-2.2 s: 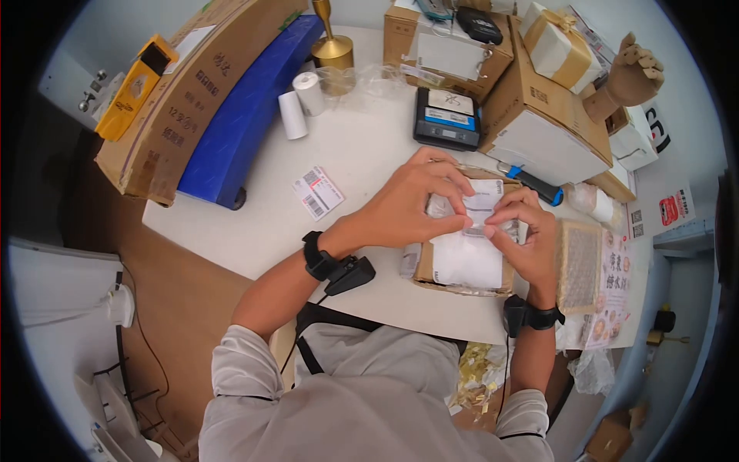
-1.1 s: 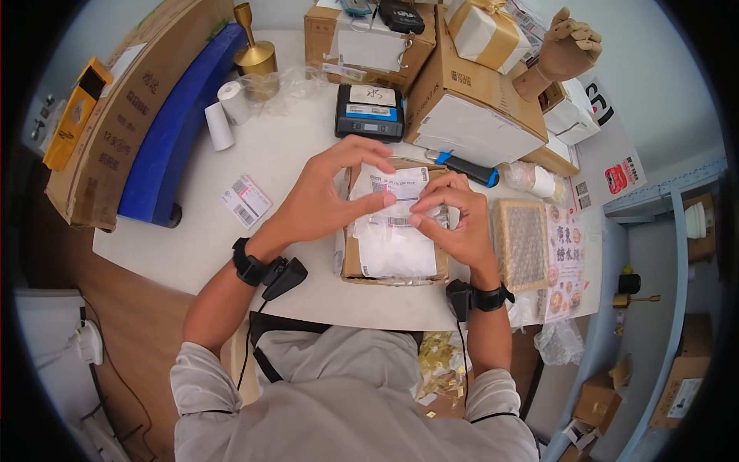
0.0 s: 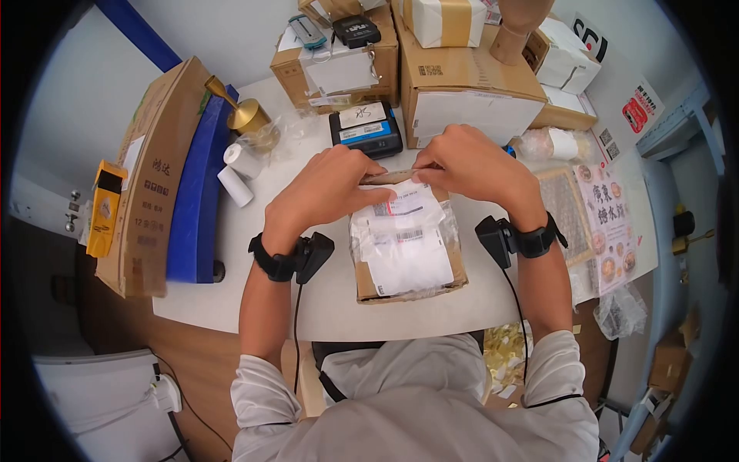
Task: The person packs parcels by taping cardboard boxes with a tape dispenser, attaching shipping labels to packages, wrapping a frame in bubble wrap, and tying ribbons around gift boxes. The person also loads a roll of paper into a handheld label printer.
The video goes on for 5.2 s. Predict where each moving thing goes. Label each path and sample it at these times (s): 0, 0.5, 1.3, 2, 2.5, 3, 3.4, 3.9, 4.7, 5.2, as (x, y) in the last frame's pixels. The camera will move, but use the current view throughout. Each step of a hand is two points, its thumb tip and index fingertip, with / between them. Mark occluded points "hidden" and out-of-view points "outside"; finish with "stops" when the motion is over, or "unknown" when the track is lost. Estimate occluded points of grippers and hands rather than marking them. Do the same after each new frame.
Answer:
small taped cardboard box with white labels: (406, 237) (405, 238) (405, 241) (406, 239) (402, 225) (389, 206) (385, 212) (384, 216) (383, 211) (383, 210)
left hand: (383, 183)/(377, 180) (398, 179)/(399, 176) (383, 186)/(366, 192) (393, 182)/(383, 177) (414, 216)/(403, 211) (400, 192)/(394, 186) (393, 195)/(389, 192) (384, 194)/(369, 195) (367, 194)/(374, 168) (358, 192)/(371, 176)
right hand: (423, 176)/(426, 174) (426, 172)/(424, 166) (418, 179)/(417, 175) (418, 174)/(414, 160) (426, 163)/(426, 150) (432, 183)/(429, 170) (421, 193)/(417, 181) (411, 188)/(406, 182) (412, 185)/(403, 169) (406, 185)/(402, 180)

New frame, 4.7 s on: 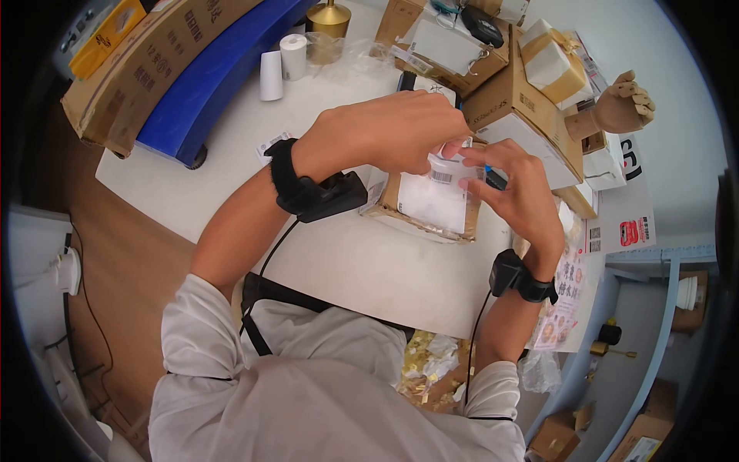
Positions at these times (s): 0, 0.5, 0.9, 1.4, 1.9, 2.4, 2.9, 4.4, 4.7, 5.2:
left hand: (426, 164)/(447, 146) (418, 156)/(438, 151) (428, 155)/(437, 144) (424, 159)/(426, 153) (423, 165)/(423, 159) (422, 167)/(424, 167) (432, 170)/(440, 154) (430, 173)/(428, 167) (423, 175)/(422, 167) (433, 179)/(435, 164)
right hand: (469, 181)/(470, 163) (462, 177)/(462, 172) (468, 180)/(463, 167) (461, 181)/(460, 173) (459, 185)/(461, 175) (459, 186)/(462, 179) (467, 181)/(470, 173) (465, 190)/(465, 182) stops

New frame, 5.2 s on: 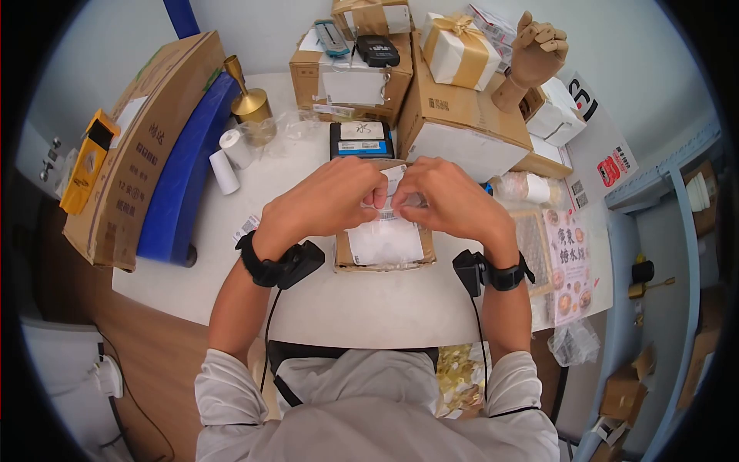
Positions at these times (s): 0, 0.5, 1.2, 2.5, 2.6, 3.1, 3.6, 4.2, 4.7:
small taped cardboard box with white labels: (385, 217) (386, 218) (390, 226) (315, 211) (317, 212) (350, 240) (355, 250) (350, 242) (346, 241)
left hand: (373, 214)/(370, 202) (372, 209)/(370, 205) (379, 224)/(384, 202) (268, 192)/(309, 174) (275, 194)/(313, 176) (323, 235)/(332, 210) (303, 219)/(333, 206) (306, 219)/(334, 204) (291, 216)/(322, 203)
right hand: (409, 212)/(406, 202) (406, 214)/(404, 203) (414, 201)/(411, 182) (457, 165)/(452, 135) (449, 173)/(446, 137) (424, 218)/(421, 161) (426, 252)/(416, 177) (422, 248)/(406, 157) (414, 216)/(402, 160)

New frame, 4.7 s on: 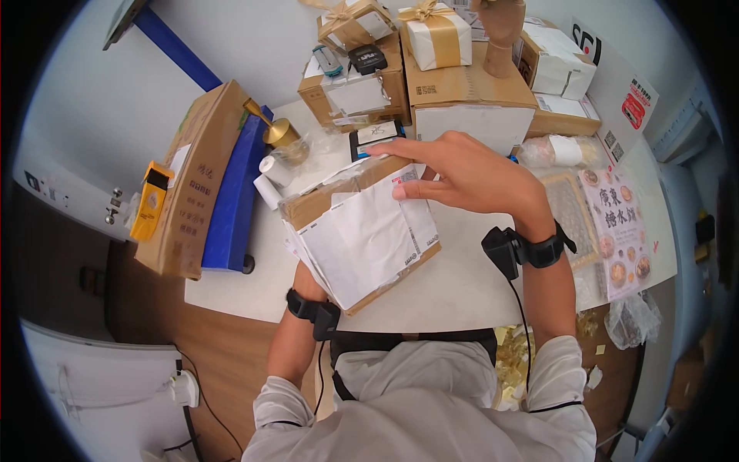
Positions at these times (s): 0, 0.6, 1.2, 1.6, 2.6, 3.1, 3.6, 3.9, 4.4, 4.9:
small taped cardboard box with white labels: (360, 230) (378, 222) (388, 228) (391, 228) (389, 229) (385, 227) stops
left hand: (317, 217)/(348, 203) (349, 206)/(376, 207) (373, 213)/(368, 211) (392, 218)/(376, 230) (395, 215)/(372, 226) (420, 285)/(425, 258) (422, 284)/(426, 263) (422, 283)/(423, 265) (422, 281)/(422, 253) (429, 285)/(423, 258)
right hand: (399, 195)/(382, 149) (414, 141)/(421, 124) (426, 186)/(409, 163) (429, 183)/(409, 168) (430, 201)/(418, 168) (435, 192)/(423, 168) stops

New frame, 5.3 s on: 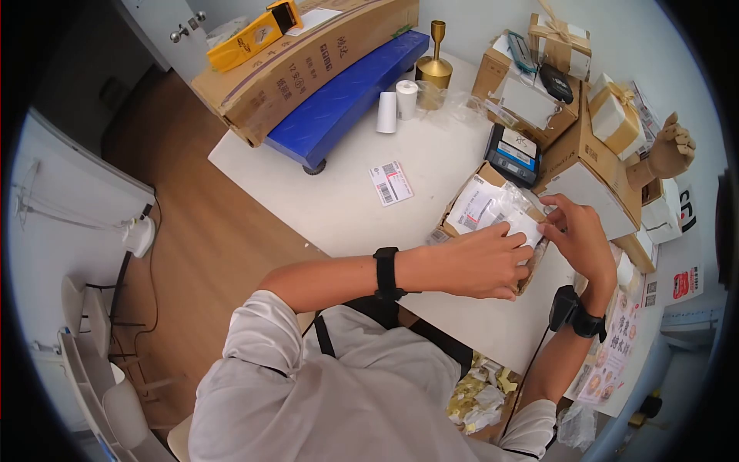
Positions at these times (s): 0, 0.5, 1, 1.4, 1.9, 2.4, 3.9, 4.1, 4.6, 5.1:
small taped cardboard box with white labels: (491, 225) (500, 230) (495, 230) (492, 231) (496, 227) (490, 237) (442, 15) (438, 22) (447, 37) (452, 37)
left hand: (507, 300)/(510, 271) (498, 218)/(481, 213) (486, 226)/(487, 213) (480, 223)/(482, 214) (486, 165)/(481, 146) (472, 133)/(475, 138) (473, 150)/(469, 159) stops
right hand: (544, 228)/(546, 203) (547, 222)/(548, 197) (528, 238)/(528, 223) (524, 238)/(525, 227) (533, 218)/(540, 197) (523, 234)/(523, 224) outside (453, 5)/(453, 3) (466, 5)/outside (448, 19)/(451, 6)

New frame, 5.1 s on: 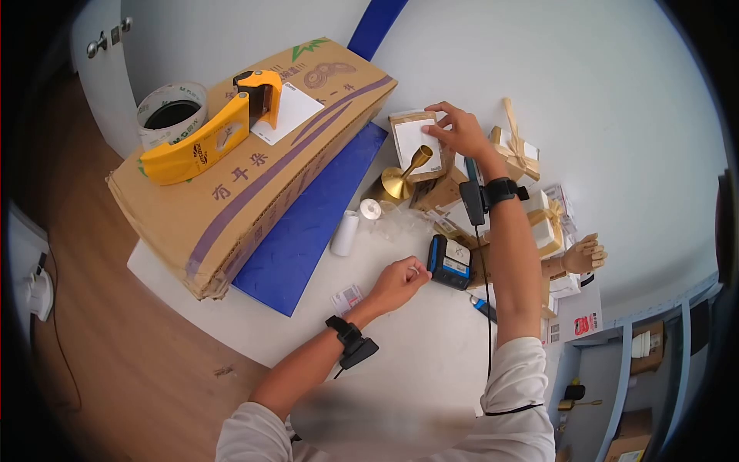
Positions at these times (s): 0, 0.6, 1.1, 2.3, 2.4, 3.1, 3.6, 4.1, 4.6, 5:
slim white label paper roll: (345, 233) (345, 233) (345, 233) (437, 311) (435, 313) (434, 318) (430, 322) (435, 326) (429, 321) (431, 316)
left hand: (429, 275)/(423, 277) (428, 276)/(422, 277) (427, 278)/(422, 278) (449, 313)/(446, 310) (449, 319)/(446, 308) (450, 313)/(449, 298) (446, 320)/(446, 307) (447, 331)/(449, 310) (442, 314)/(444, 296) (443, 306)/(447, 294)
right hand: (423, 128)/(426, 107) (429, 131)/(442, 117) (415, 190)/(423, 178) (445, 322)/(453, 296) (449, 328)/(450, 306) (455, 326)/(452, 316) (448, 336)/(450, 309) (452, 329)/(450, 314) (450, 325)/(449, 310) (457, 319)/(452, 319)

